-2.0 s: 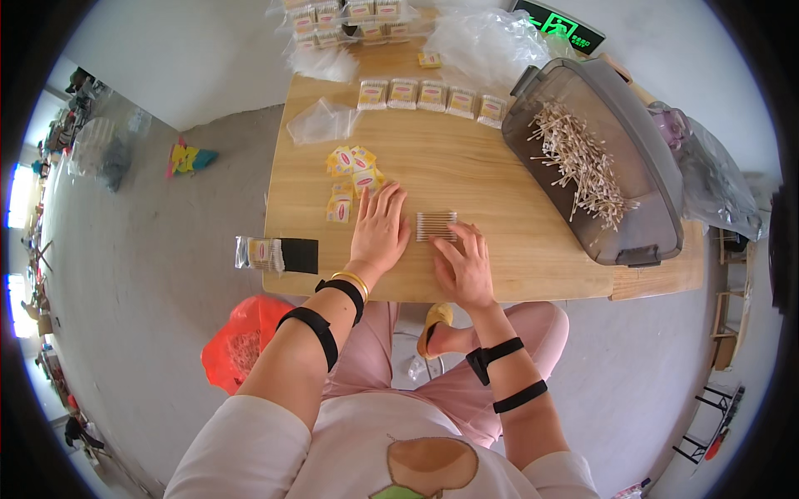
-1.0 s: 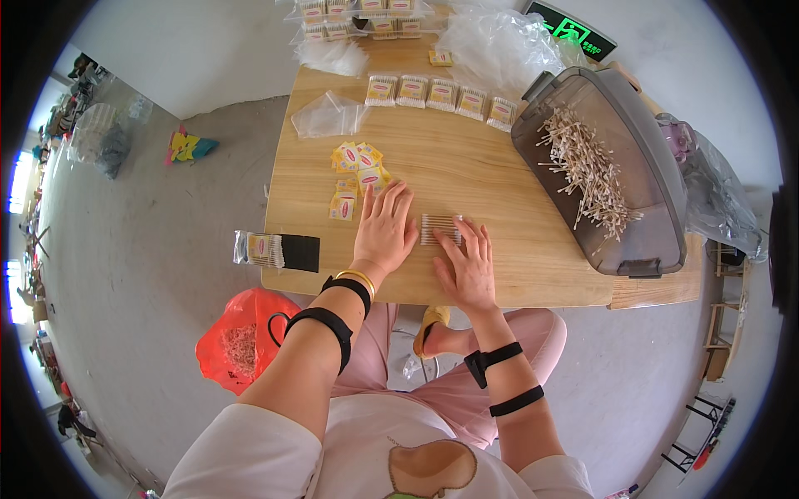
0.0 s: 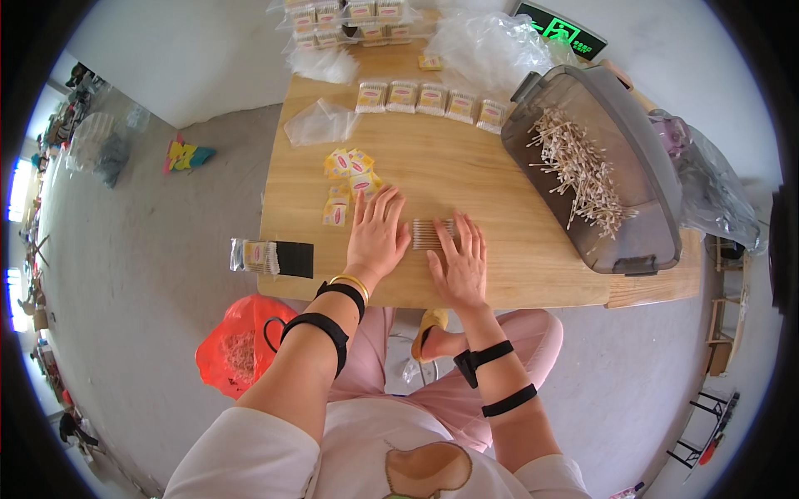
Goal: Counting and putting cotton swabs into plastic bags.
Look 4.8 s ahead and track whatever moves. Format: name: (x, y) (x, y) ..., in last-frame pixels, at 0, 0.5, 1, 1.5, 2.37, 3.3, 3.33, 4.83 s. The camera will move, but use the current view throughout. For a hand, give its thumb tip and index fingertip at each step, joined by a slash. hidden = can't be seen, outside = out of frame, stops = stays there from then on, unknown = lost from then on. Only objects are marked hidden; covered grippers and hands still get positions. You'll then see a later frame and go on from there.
pair of loose cotton swabs: hidden (570, 220) (569, 235) (521, 208) (432, 208) hidden hidden hidden
left hand: (404, 227)/(401, 198) (400, 227)/(398, 199) (399, 227)/(397, 198) (399, 227)/(396, 199) (405, 229)/(400, 198) (433, 253)/(405, 204) (433, 253)/(405, 204) (412, 240)/(403, 207)
right hand: (431, 253)/(439, 220) (552, 217)/(568, 214) (565, 246)/(568, 249) (523, 224)/(528, 222) (444, 210)/(444, 206) (437, 249)/(464, 207) (435, 250)/(460, 207) (417, 241)/(427, 204)

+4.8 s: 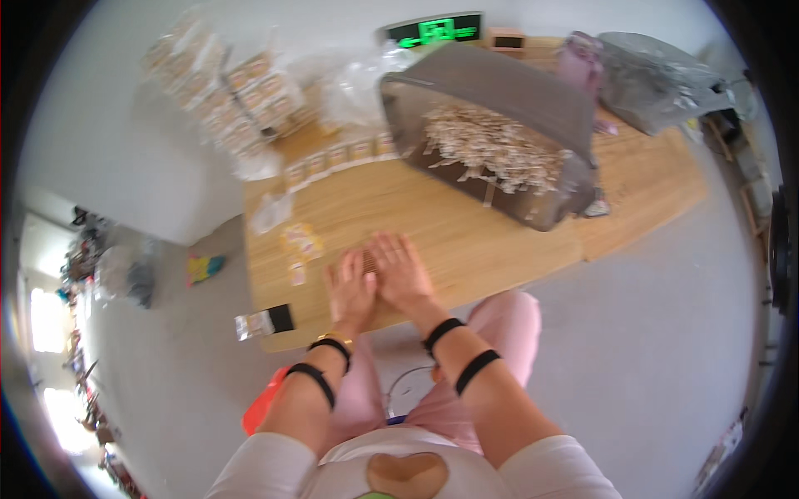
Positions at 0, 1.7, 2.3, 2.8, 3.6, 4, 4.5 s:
row of cotton swabs: (372, 261) (377, 258) (378, 260) (289, 313) (284, 316) stops
labelled plastic bag of cotton swabs: (253, 326) (253, 326) (253, 326) (280, 316) stops
left hand: (370, 276)/(355, 252) (398, 280)/(361, 251) (294, 320)/(299, 308) (258, 306)/(263, 312) (258, 304)/(275, 305) (252, 304)/(269, 307) (254, 308)/(265, 320)
right hand: (373, 274)/(371, 242) (394, 272)/(385, 237) (386, 275)/(385, 240) (301, 323)/(294, 295) (295, 326)/(288, 297) (283, 331)/(279, 300) (289, 337)/(288, 298)

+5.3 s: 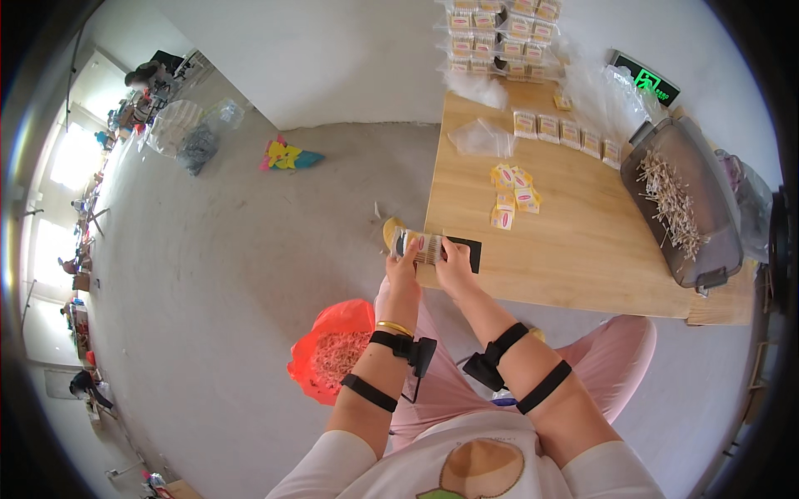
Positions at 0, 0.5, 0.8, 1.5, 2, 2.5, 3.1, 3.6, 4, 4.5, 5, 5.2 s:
labelled plastic bag of cotton swabs: (419, 246) (404, 243) (403, 241) (397, 239) (393, 241) (376, 259) (484, 313) (484, 318) (497, 309) (530, 284) (537, 276) (551, 270)
left hand: (412, 238)/(410, 237) (414, 240)/(409, 238) (413, 240)/(408, 237) (406, 242)/(404, 240) (400, 238)/(395, 239) (386, 271)/(395, 261) (485, 309)/(474, 292) (475, 309)/(470, 300) (491, 302)/(483, 292) (529, 281)/(521, 278) (538, 271)/(527, 272) (545, 266)/(536, 267)
right hand: (437, 257)/(441, 238) (442, 263)/(433, 245) (431, 261)/(421, 249) (436, 254)/(430, 246) (427, 258)/(420, 251) (397, 277)/(397, 274) (495, 296)/(500, 291) (497, 294)/(492, 292) (510, 279)/(503, 279) (547, 254)/(541, 259) (552, 256)/(547, 251) (566, 246)/(565, 251)

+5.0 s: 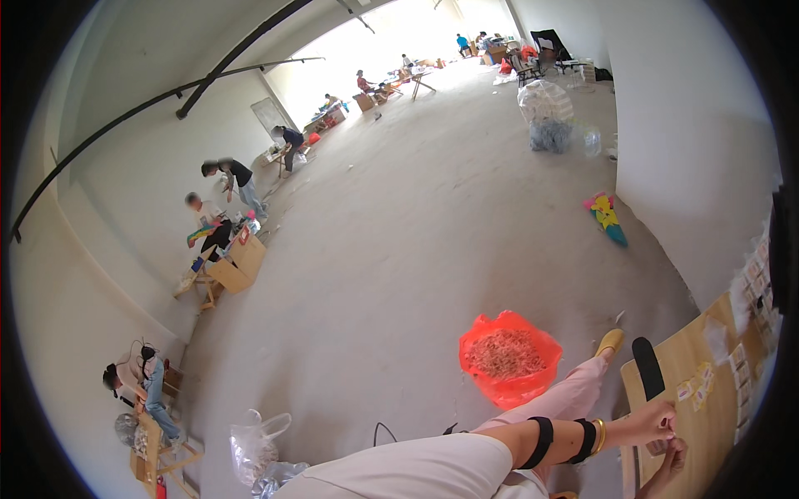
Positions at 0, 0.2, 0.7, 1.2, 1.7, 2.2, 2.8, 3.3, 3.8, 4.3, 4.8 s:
labelled plastic bag of cotton swabs: (659, 443) (663, 452) (659, 465) (656, 463) (658, 461) (652, 484) (655, 496) (658, 496) outside (665, 492) (669, 478)
left hand: (667, 437)/(664, 430) (669, 441)/(667, 435) (663, 460)/(658, 454) (666, 454)/(661, 446) (665, 462)/(662, 452) (650, 494)/(655, 483) outside outside/(669, 493) outside (675, 482)/(672, 477) (683, 470)/(679, 475)
right hand: (674, 444)/(674, 440) (680, 452)/(674, 456) (659, 471)/(658, 478) (654, 472)/(651, 479) (662, 464)/(661, 467) (665, 485)/(664, 486) outside outside outside outside (685, 491)/outside

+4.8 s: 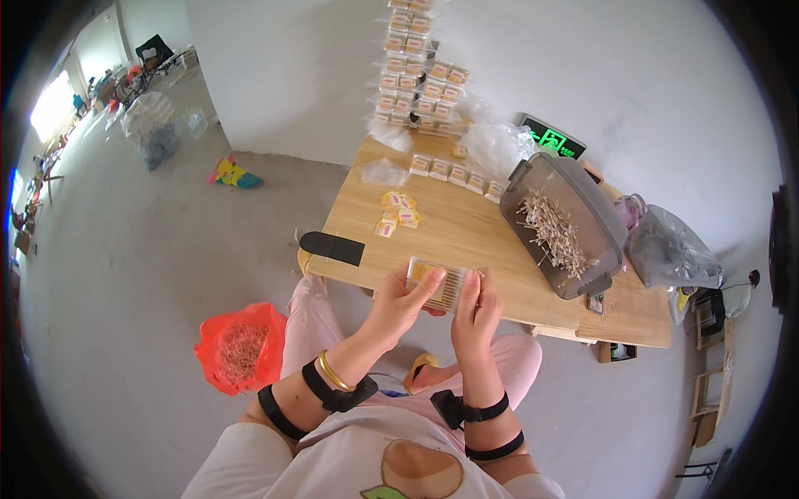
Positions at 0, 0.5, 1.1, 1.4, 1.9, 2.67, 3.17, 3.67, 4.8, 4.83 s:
labelled plastic bag of cotton swabs: (438, 284) (449, 280) (488, 261) (485, 256) (471, 281) (477, 301) (471, 279) (444, 262) (429, 171) (426, 170)
left hand: (439, 269)/(446, 272) (452, 274)/(455, 282) (362, 267)/(368, 272) (361, 267)/(367, 272) (377, 266)/(385, 271) (466, 308)/(470, 260) (456, 294)/(446, 252) (441, 284)/(428, 262) (412, 267)/(408, 264) (412, 267)/(408, 264)
right hand: (473, 272)/(465, 292) (477, 264)/(460, 279) (495, 253)/(495, 265) (492, 248)/(491, 258) (480, 267)/(480, 276) (467, 302)/(463, 297) (488, 287)/(486, 285) (446, 277)/(438, 276) (432, 172)/(440, 168) (427, 172)/(434, 166)

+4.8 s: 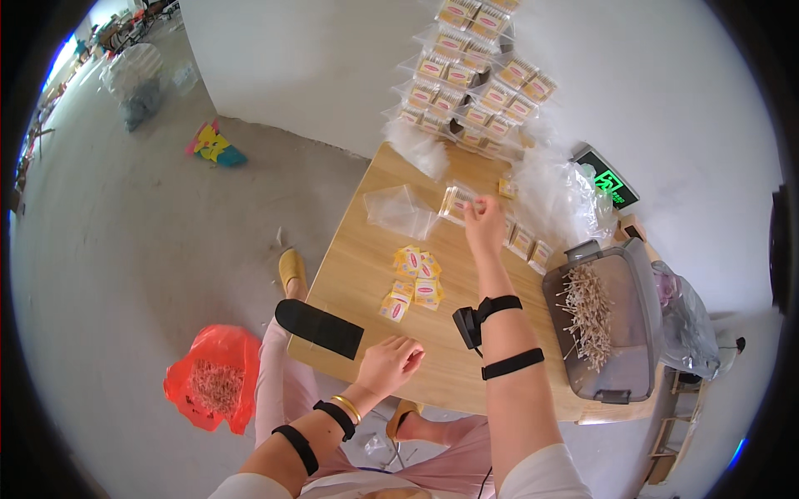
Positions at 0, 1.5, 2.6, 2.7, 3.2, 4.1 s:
empty clear plastic bag: hidden (395, 383) (360, 432) (362, 431) (391, 443) (390, 448)
left hand: (421, 354)/(417, 353) (405, 385)/(404, 382) (372, 423)/(365, 426) (372, 422)/(364, 424) (387, 469)/(444, 429) (382, 468)/(402, 443)
right hand: (459, 208)/(469, 200) (410, 397)/(409, 395) (369, 432)/(384, 429) (370, 432)/(385, 429) (380, 440)/(394, 439) (395, 446)/(399, 445)

